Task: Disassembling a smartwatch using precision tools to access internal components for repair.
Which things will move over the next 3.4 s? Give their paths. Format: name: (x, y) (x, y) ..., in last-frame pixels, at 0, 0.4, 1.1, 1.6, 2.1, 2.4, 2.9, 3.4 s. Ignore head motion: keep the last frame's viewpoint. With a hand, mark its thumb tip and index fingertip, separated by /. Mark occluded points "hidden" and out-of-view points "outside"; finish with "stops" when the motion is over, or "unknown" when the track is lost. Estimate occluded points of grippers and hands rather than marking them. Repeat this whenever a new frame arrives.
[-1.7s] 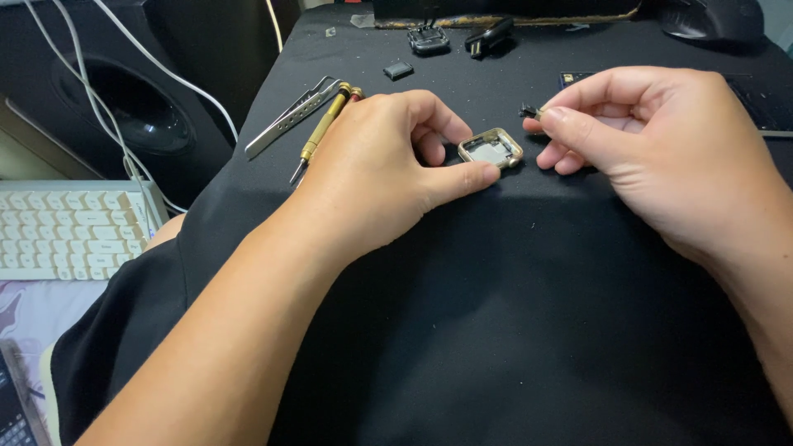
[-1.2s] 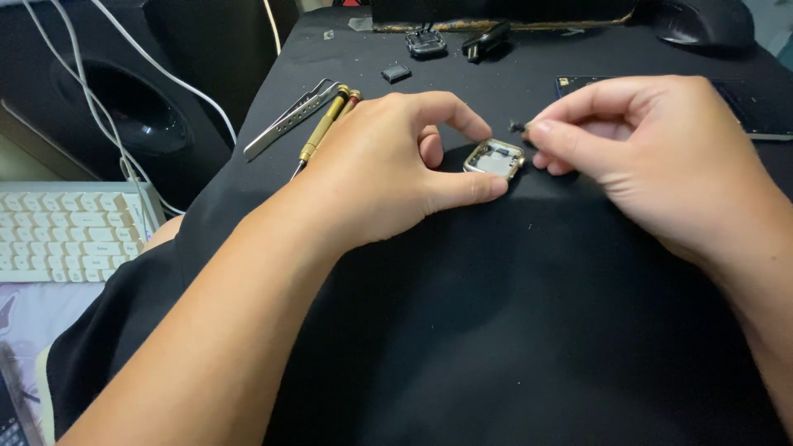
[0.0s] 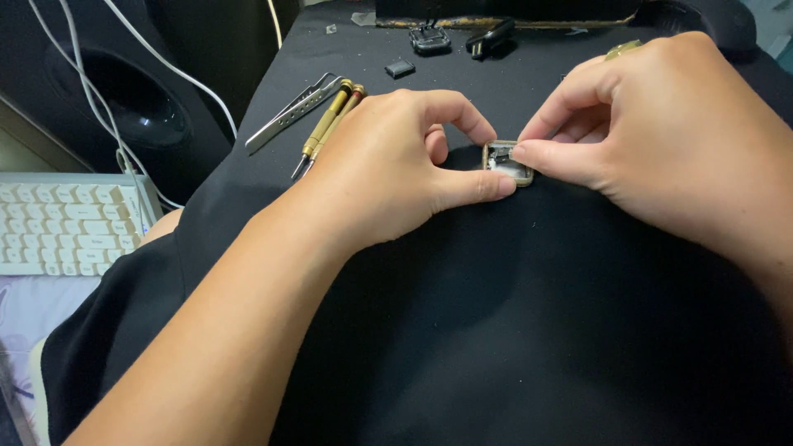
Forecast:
open gold smartwatch case: (507, 164) (507, 164) (508, 164) (508, 164) (508, 161) (515, 159) (542, 143) (545, 149)
left hand: (512, 186)/(486, 158) (510, 186)/(489, 157) (511, 188)/(489, 153) (512, 188)/(489, 157) (509, 190)/(493, 145) (520, 187)/(503, 135) (534, 115)/(543, 112) (515, 132)/(526, 129)
right hand: (517, 158)/(525, 161) (516, 153)/(523, 158) (516, 153)/(522, 155) (509, 154)/(517, 155) (511, 158)/(502, 124) (525, 157)/(522, 115) (531, 136)/(540, 73) (537, 139)/(508, 130)

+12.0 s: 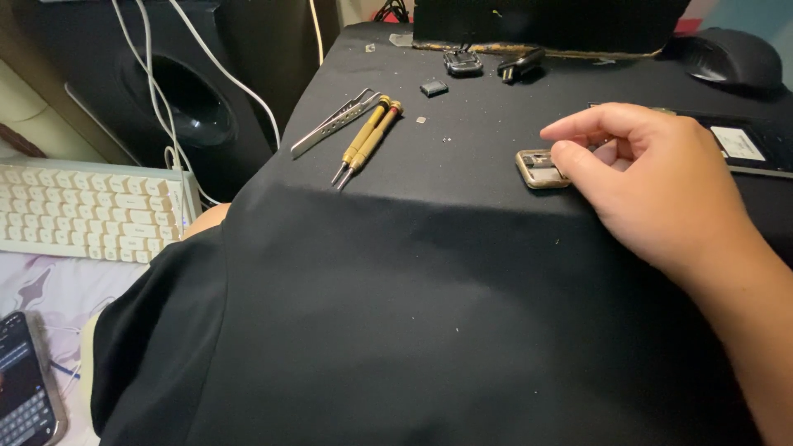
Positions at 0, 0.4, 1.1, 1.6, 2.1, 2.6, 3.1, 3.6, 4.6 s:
open gold smartwatch case: (543, 170) (544, 169) (546, 171) (549, 168) (543, 171) (528, 171) (526, 165) (523, 162) (520, 158)
curved silver tweezers: (336, 123) (336, 123) (336, 123) (359, 111) (352, 109) (359, 107) stops
brass screwdriver with red ring: (373, 141) (373, 141) (373, 141) (373, 141) (373, 141) (373, 141) (387, 121) (370, 118) (399, 87)
right hand: (564, 152)/(544, 148) (564, 151)/(544, 151) (563, 158)/(543, 148) (549, 191)/(544, 130) (537, 195)/(538, 134) (536, 192)/(527, 149) (516, 190)/(527, 154) (519, 179)/(529, 177) (517, 182)/(522, 143)

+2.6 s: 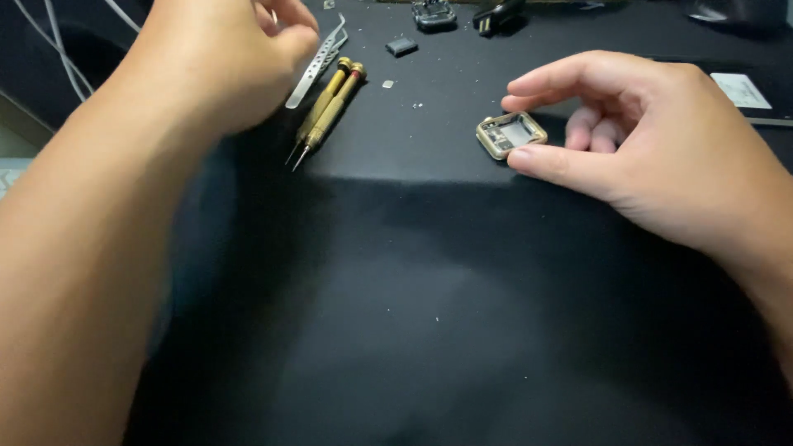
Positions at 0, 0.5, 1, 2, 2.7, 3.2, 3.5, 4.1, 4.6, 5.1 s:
open gold smartwatch case: (511, 134) (509, 127) (505, 124) (501, 119) (499, 121) (499, 123) (498, 125) (495, 124) (495, 124) (503, 115)
brass screwdriver with red ring: (332, 111) (347, 85) (325, 82) (357, 42) (367, 37) (435, 34) (437, 37) (437, 36) (439, 37) (433, 31)
left hand: (317, 42)/(316, 44) (351, 96)/(332, 93) (309, 20)/(326, 62) (358, 18)/(374, 53) (364, 8)/(373, 33) (420, 13)/outside (427, 18)/outside (429, 15)/outside (435, 14)/(402, 1) (435, 13)/outside
right hand: (520, 158)/(509, 109) (497, 157)/(508, 115) (501, 144)/(511, 141) (498, 148)/(503, 102) (500, 126)/(509, 101) (482, 118)/(491, 114) (481, 115)/(500, 120) (484, 110)/(500, 122) (485, 106)/(501, 117) (480, 130)/(505, 107)

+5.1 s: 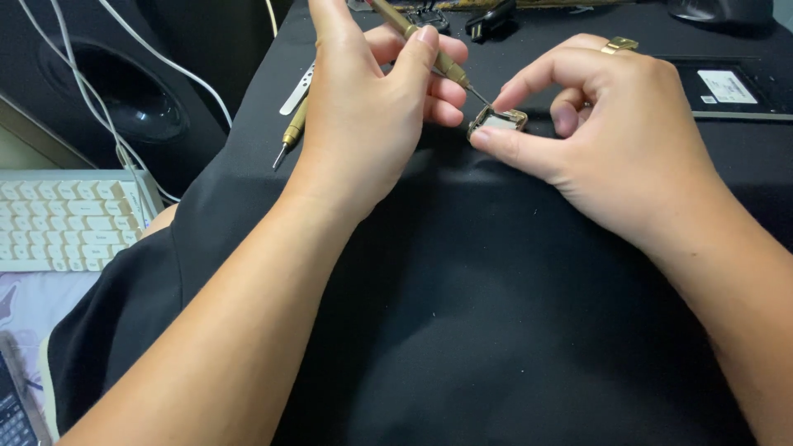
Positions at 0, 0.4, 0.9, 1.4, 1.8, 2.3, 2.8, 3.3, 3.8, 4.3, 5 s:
brass screwdriver with red ring: (428, 47) (453, 52) (451, 53) (452, 52) (454, 54) (455, 54) (460, 55) (472, 56) (473, 53) (446, 54) (431, 64)
left hand: (429, 30)/outside (447, 6)/(446, 28) (467, 27)/(438, 25) (471, 35)/(446, 24) (473, 36)/(446, 23) (474, 38)/(445, 27) (478, 43)/(451, 34) (475, 53)/(462, 39) (460, 62)/(460, 29) (465, 74)/(420, 30) (448, 68)/(397, 37)
right hand: (476, 139)/(500, 116) (479, 145)/(493, 143) stops

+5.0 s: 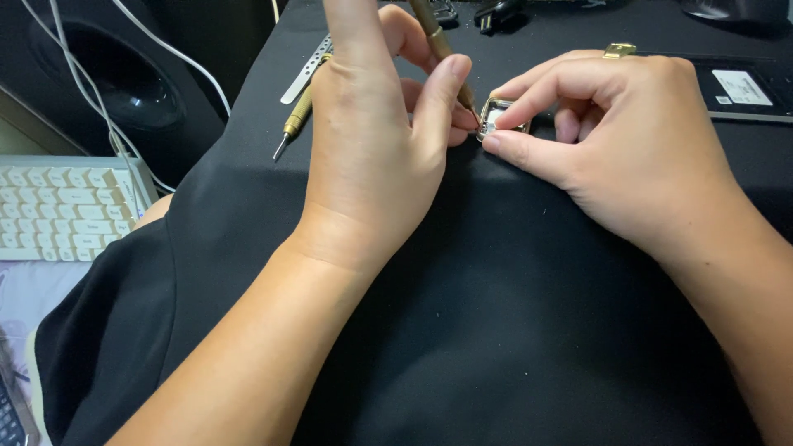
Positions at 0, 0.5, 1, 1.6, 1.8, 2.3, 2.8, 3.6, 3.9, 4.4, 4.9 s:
brass screwdriver with red ring: (442, 51) (426, 45) (419, 46) (419, 41) (418, 42) (413, 40) (441, 43) (455, 44) (456, 44) (432, 42) (401, 59)
left hand: (460, 55)/(408, 20) (440, 36)/(381, 17) (441, 26)/(364, 21) (443, 27)/outside (444, 28)/outside (436, 25)/outside (465, 40)/(407, 13) (480, 52)/(436, 25) (477, 52)/(435, 21) (451, 35)/(394, 22) (409, 62)/(356, 5)
right hand: (486, 138)/(504, 139) (486, 136)/(506, 135) (491, 120)/(501, 120) (492, 118)/(507, 128) (491, 118)/(506, 126) (484, 147)/(497, 107) (487, 140)/(495, 135) (487, 140)/(494, 133) (487, 140)/(494, 134) (485, 140)/(495, 136) (486, 142)/(503, 142)

